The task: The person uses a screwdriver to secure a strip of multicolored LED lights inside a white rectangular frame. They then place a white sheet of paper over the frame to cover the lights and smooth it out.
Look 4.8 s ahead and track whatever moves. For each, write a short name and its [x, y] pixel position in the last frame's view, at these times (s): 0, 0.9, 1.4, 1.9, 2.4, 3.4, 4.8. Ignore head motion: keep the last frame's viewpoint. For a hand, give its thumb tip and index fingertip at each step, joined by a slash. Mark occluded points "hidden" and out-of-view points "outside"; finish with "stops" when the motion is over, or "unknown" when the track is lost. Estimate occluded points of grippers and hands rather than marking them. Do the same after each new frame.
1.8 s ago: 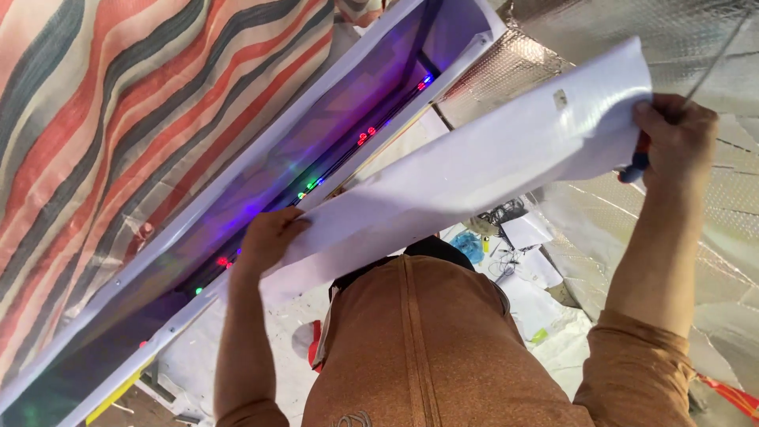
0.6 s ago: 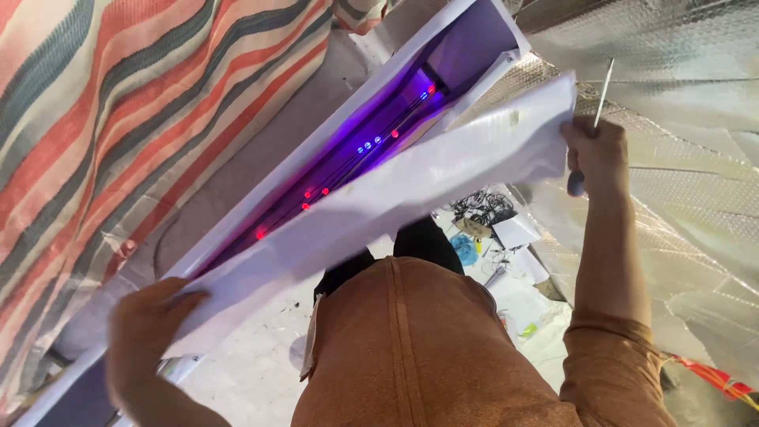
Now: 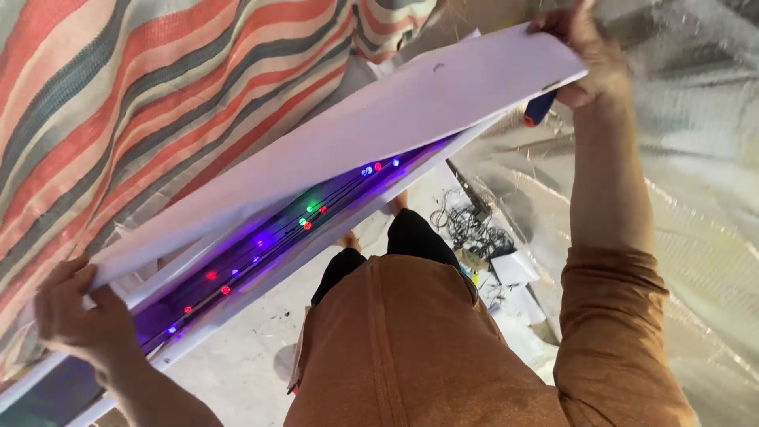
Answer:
long white sheet: [344, 142] [267, 107] [274, 83] [369, 165] [365, 168] [356, 164] [367, 167]
blue and orange screwdriver: [562, 65] outside outside [543, 76] [535, 87] stops
left hand: [80, 273]/[92, 271] [54, 242]/[59, 232] [43, 264]/[48, 238] [282, 283]/[282, 270] [226, 271]/[225, 274] [214, 278]/[203, 272] [253, 308]/[245, 314]
right hand: [552, 4]/[532, 31] outside outside [510, 96]/[519, 72] [510, 103]/[516, 87] [514, 91]/[524, 93] [511, 99]/[521, 98]

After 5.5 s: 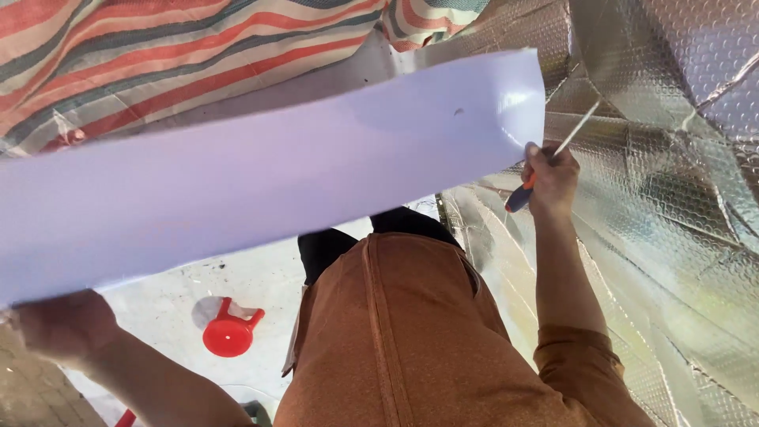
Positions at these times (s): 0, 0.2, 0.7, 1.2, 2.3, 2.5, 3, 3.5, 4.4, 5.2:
long white sheet: [291, 170] [321, 160] [340, 165] [341, 166] [244, 212] [210, 248] outside outside outside outside
blue and orange screwdriver: [551, 158] [534, 157] [535, 158] [536, 162] [433, 228] [409, 264] [326, 266] [106, 286] [124, 289] [150, 283]
left hand: [16, 298]/outside [124, 254]/[118, 253] [162, 262]/[153, 266] [169, 267]/[137, 276] [53, 294]/[47, 285] [5, 319]/[8, 306] outside outside outside outside
right hand: [529, 144]/[536, 152] [512, 152]/[517, 156] [511, 151]/[519, 152] [515, 156]/[520, 155] [424, 215]/[429, 224] [404, 246]/[404, 260] [318, 234]/[323, 235] [95, 283]/[102, 281] [107, 288]/[120, 283] [139, 276]/[142, 276]

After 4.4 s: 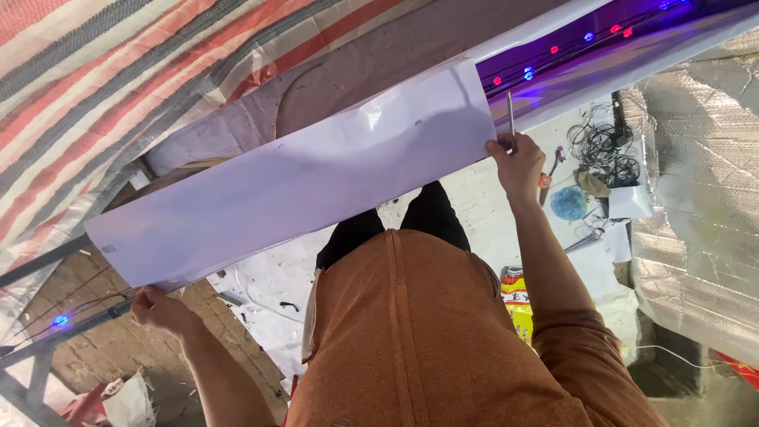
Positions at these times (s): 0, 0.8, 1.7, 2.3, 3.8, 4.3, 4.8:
long white sheet: [302, 184] [325, 172] [310, 178] [312, 177] stops
blue and orange screwdriver: [514, 142] [533, 135] [516, 138] [519, 133] [496, 151] [503, 152] [491, 73]
left hand: [146, 289]/[149, 289] [178, 246]/[138, 235] [194, 226]/[137, 225] [187, 224]/[139, 220] [449, 108]/[449, 57] [453, 113]/[450, 67] [444, 119]/[451, 70]
right hand: [491, 145]/[499, 141] [510, 134]/[514, 133] [491, 141]/[497, 134] [495, 135]/[499, 133] [482, 147]/[488, 149] [488, 155]/[497, 157] [473, 82]/[477, 61]

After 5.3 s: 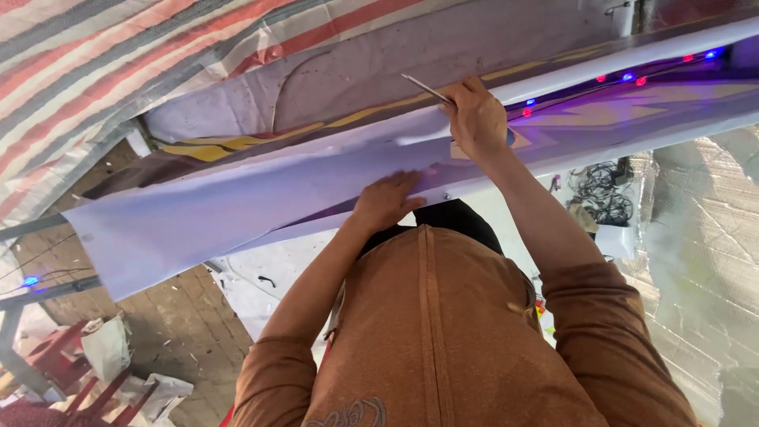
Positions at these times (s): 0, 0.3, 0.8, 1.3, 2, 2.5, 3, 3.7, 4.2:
long white sheet: [261, 196] [251, 197] [237, 223] [263, 236] [252, 222] [279, 209] [301, 206] [294, 205] [307, 213]
blue and orange screwdriver: [455, 104] [458, 103] [356, 140] [420, 175] [490, 213] [508, 207] [606, 72] [508, 140] [510, 157]
left hand: [423, 199]/[425, 172] [406, 181]/[398, 156] [356, 151]/[330, 169] [387, 198]/[380, 189] [344, 213]/[313, 162] [220, 258]/[215, 246] [117, 235]/[118, 238] [156, 213]/[154, 210] [192, 232]/[176, 194]
right hand: [445, 103]/[446, 102] [440, 105]/[441, 111] [360, 134]/[357, 133] unknown

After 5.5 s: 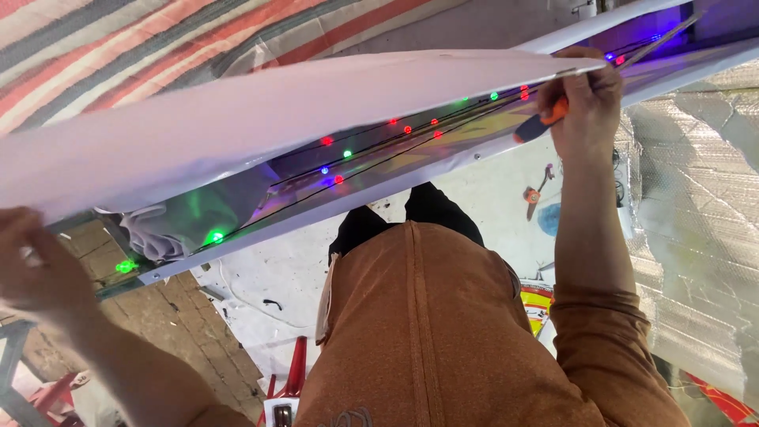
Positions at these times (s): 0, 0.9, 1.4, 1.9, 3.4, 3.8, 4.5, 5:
long white sheet: [291, 109] [299, 163] [303, 162] [308, 160] [326, 154] [312, 163] [299, 172] [302, 167]
blue and orange screwdriver: [596, 81] [511, 121] [509, 121] [511, 123] [502, 94] [481, 78] [514, 106] [514, 120]
right hand: [561, 65]/[554, 66] [493, 127]/[499, 107] [496, 127]/[499, 113] [497, 131]/[503, 119] [490, 98]/[489, 73] [461, 84]/[461, 71] [487, 106]/[506, 92] [492, 133]/[499, 109]

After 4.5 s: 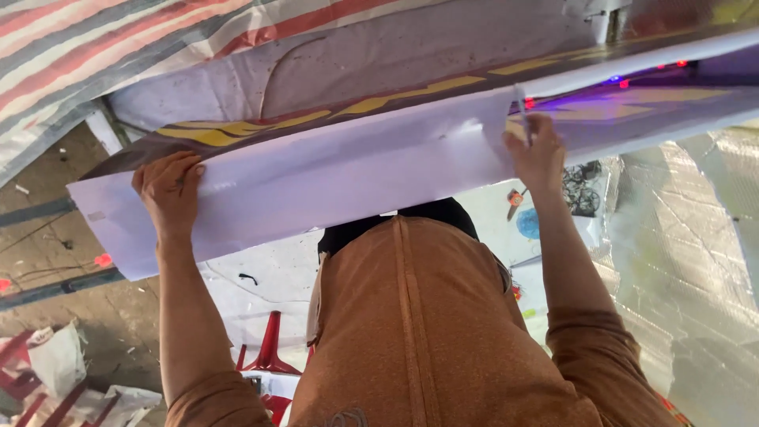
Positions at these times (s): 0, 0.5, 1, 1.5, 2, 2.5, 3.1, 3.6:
long white sheet: [308, 180] [313, 177] [325, 173] [322, 170] [320, 175] [293, 185] [307, 179] [297, 181]
blue and orange screwdriver: [529, 140] [527, 152] [532, 166] [539, 165] [546, 170] [519, 181] [521, 180] [509, 186]
left hand: [202, 163]/[199, 160] [429, 198]/[431, 179] [469, 189]/[473, 188] [149, 232]/[103, 240] [154, 244]/[120, 244] [123, 246]/[103, 233] [166, 222]/[115, 215] [160, 202]/[101, 188]
right hand: [504, 136]/[523, 123] [504, 162]/[514, 139] [505, 175]/[511, 153] [512, 175]/[516, 155] [524, 174]/[525, 156] [497, 181]/[500, 165] [498, 178]/[504, 163] [490, 185]/[496, 169]

